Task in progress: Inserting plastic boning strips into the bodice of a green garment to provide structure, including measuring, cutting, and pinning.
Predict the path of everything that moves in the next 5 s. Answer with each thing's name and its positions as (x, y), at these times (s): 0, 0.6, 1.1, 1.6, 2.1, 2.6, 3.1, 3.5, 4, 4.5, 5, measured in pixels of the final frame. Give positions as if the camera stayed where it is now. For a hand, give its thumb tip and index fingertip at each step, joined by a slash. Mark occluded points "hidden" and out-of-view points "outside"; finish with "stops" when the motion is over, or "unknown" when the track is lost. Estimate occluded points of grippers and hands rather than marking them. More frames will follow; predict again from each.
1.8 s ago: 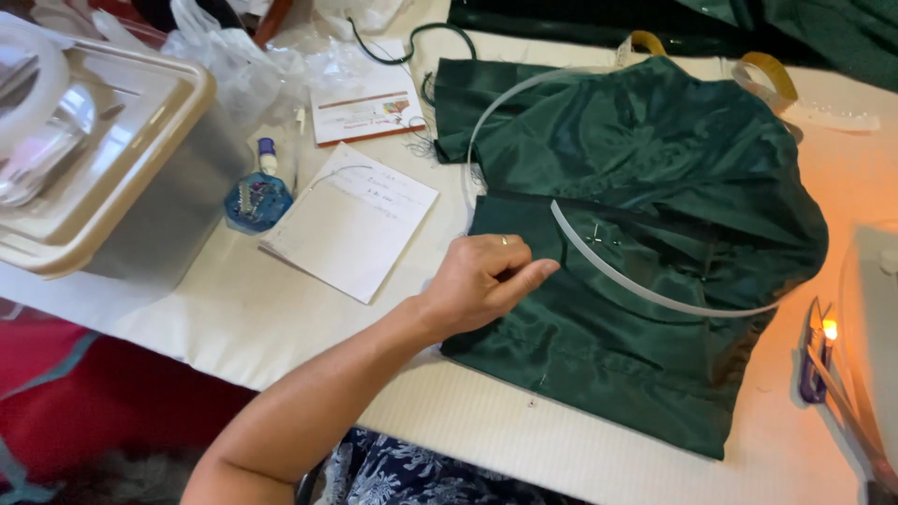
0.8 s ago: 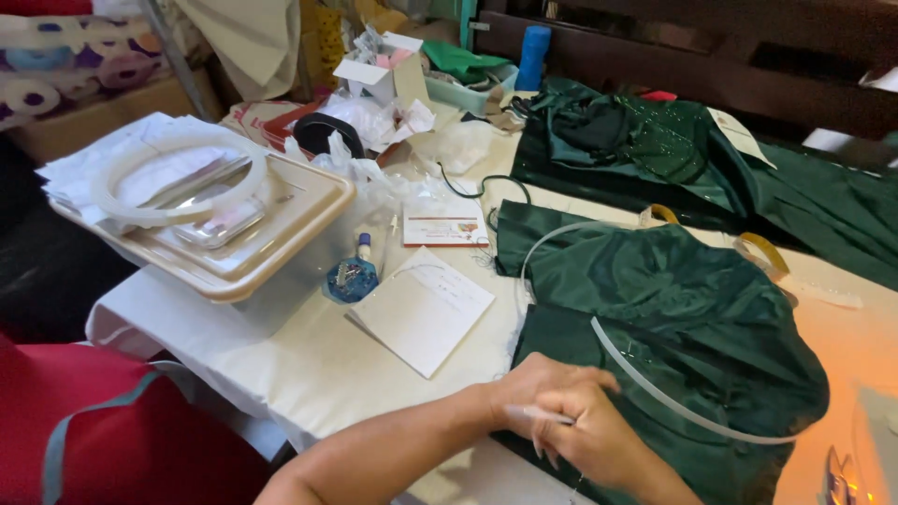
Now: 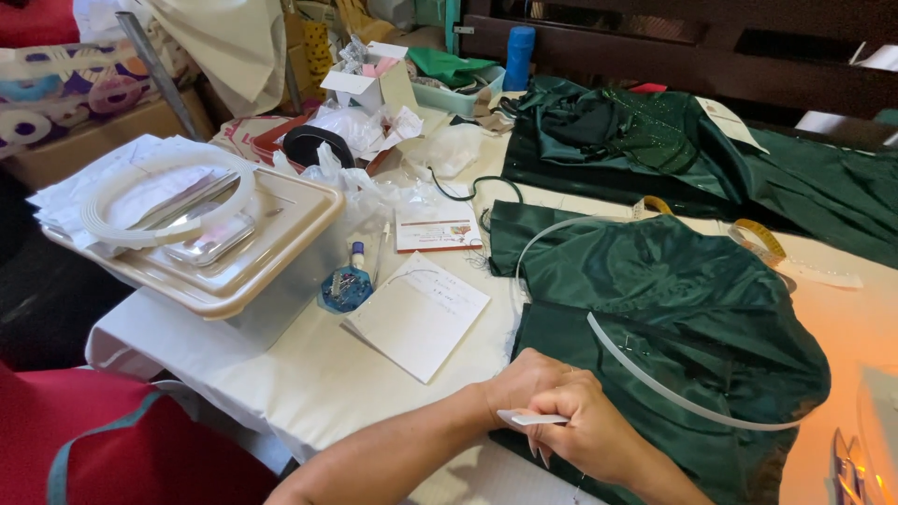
short wide boning strip: (537, 418) (538, 419) (538, 421) (538, 421) (543, 423) (544, 425) (551, 426) (562, 422) (555, 426) (531, 436) (519, 425)
left hand: (574, 408)/(588, 399) (569, 401)/(583, 397) (572, 403)/(590, 397) (571, 405)/(582, 401) (573, 407)/(571, 400) (576, 412)/(576, 399) (587, 403)/(599, 390) (593, 407)/(597, 388) (590, 412)/(604, 385) (584, 419)/(593, 400) (574, 358)/(572, 341)
right hand: (509, 418)/(535, 451) (507, 417)/(539, 451) (520, 422)/(538, 451) (526, 431)/(504, 422) (534, 429)/(508, 424) (540, 436)/(510, 423) (515, 426)/(514, 423) (525, 422)/(520, 420) (517, 433)/(513, 421) (512, 444)/(501, 403) (540, 426)/(530, 404)

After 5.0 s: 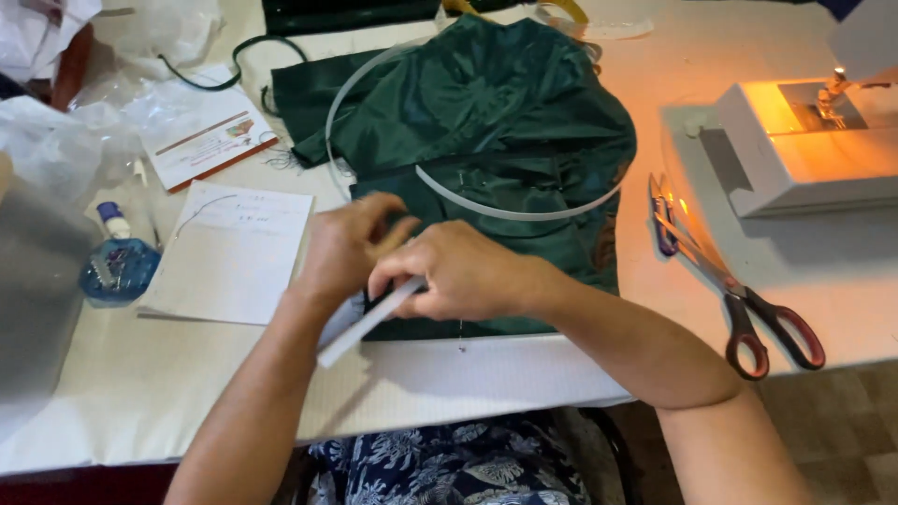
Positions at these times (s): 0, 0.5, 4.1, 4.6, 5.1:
short wide boning strip: (372, 321) (470, 195) hidden hidden hidden
left hand: (411, 223)/(404, 206) (334, 190)/(314, 189) unknown
right hand: (392, 312)/(375, 295) (504, 219)/(515, 202) (623, 149)/(626, 172) unknown

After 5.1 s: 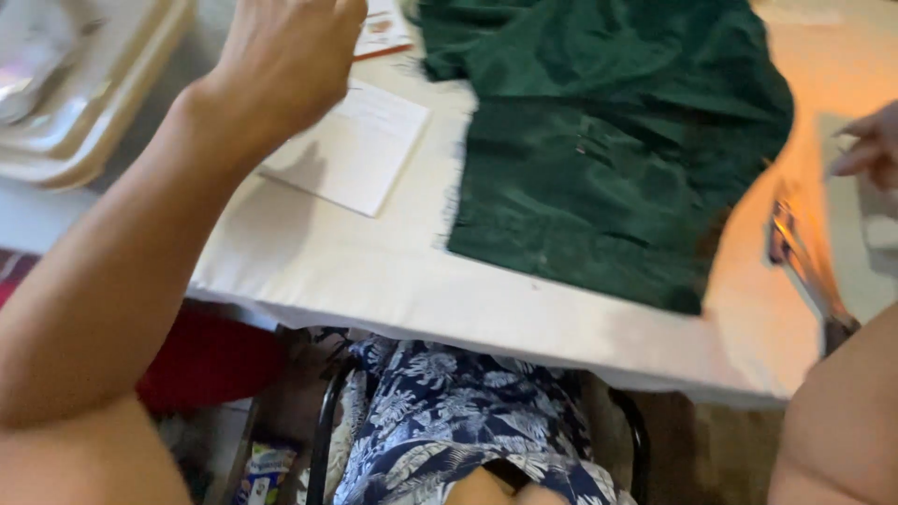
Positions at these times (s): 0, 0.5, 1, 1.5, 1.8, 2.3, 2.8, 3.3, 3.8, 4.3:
short wide boning strip: hidden hidden outside hidden hidden hidden (518, 60) (567, 21) (533, 81) (537, 75)
narrow translucent boning strip: hidden hidden hidden (827, 116) (808, 109) (658, 64) (467, 6) (490, 60) (507, 68) (511, 78)
left hand: (325, 46)/(356, 17) (523, 90)/(501, 31) (492, 78)/(467, 50) (504, 85)/(482, 60) (501, 90)/(483, 62) (502, 89)/(494, 55) (522, 65)/(528, 59) (506, 78)/(524, 72) (508, 73)/(523, 68) (512, 83)/(525, 73)
right hand: (857, 139)/(840, 148) outside (866, 236)/(868, 240) (823, 166)/(831, 164) (826, 155)/(838, 166) outside (518, 103)/(520, 90) (581, 38)/(570, 43) (539, 95)/(537, 97) (537, 93)/(534, 89)

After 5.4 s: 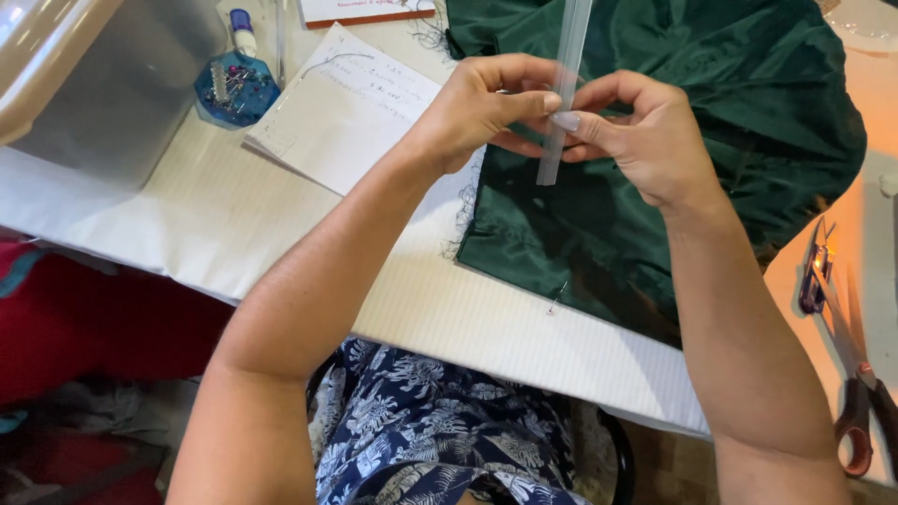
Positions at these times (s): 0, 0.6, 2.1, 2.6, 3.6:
short wide boning strip: (565, 91) (570, 87) (563, 87) (572, 61) (564, 242)
narrow translucent boning strip: (556, 84) (558, 75) (552, 78) (546, 52) (626, 182)
left hand: (558, 102)/(570, 82) (561, 100)/(569, 87) (559, 95)/(565, 88) (560, 68)/(528, 80) (594, 199)/(605, 201)
right hand: (563, 119)/(573, 110) (564, 120)/(572, 110) (561, 119)/(582, 105) (571, 149)/(566, 158) (621, 219)/(631, 228)

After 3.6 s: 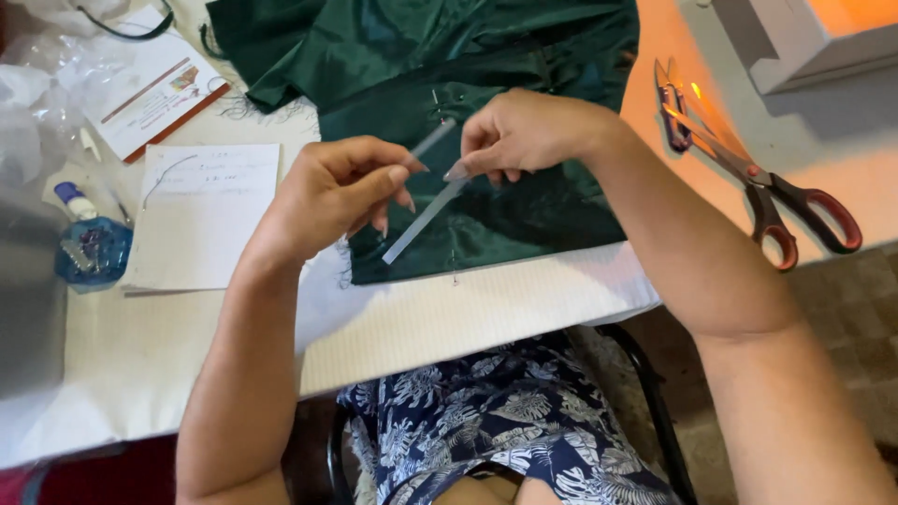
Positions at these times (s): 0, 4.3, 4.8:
narrow translucent boning strip: (424, 144) (397, 139) (405, 156)
large scissors with black and red handles: (754, 174) hidden (793, 226)
left hand: (404, 175)/(418, 170) (384, 147)/(401, 150) (395, 163)/(407, 170)

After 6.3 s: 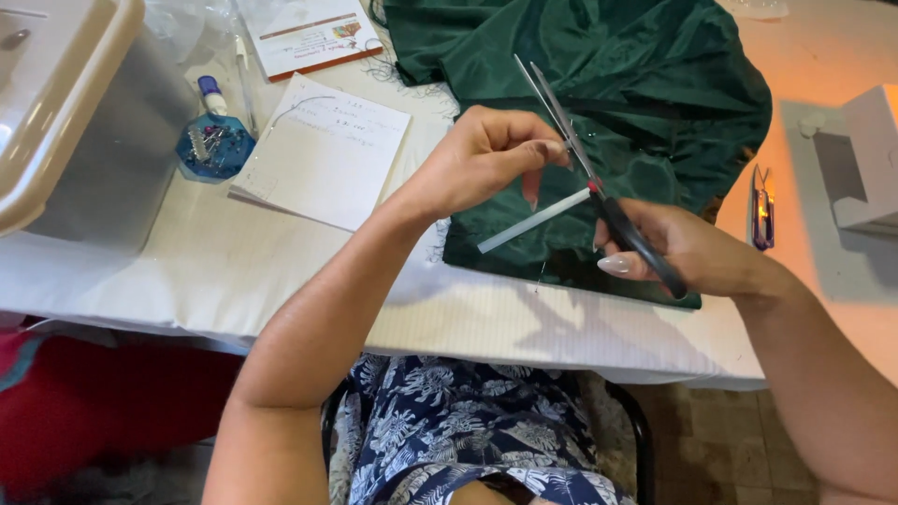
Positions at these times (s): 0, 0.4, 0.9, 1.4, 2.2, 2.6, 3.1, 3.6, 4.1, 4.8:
narrow translucent boning strip: (564, 146) (563, 152) (564, 153) (564, 154) (544, 98) (478, 33) (474, 27) (584, 197) (599, 229) (604, 233)
large scissors with black and red handles: (593, 187) (592, 186) (594, 189) (593, 191) (809, 178) (814, 210) (820, 244) (822, 225) stops
left hand: (560, 148)/(567, 166) (557, 153)/(567, 170) (558, 155)/(570, 173) (560, 158)/(570, 173) (529, 109)/(555, 96) (472, 55)/(490, 35) (470, 46)/(473, 41) (574, 196)/(583, 198) (663, 250)/(671, 247) (661, 249)/(662, 239)
right hand: (604, 265)/(600, 249) (596, 265)/(608, 249) (602, 263)/(619, 252) (597, 262)/(613, 256) (784, 241)/(781, 249) unknown

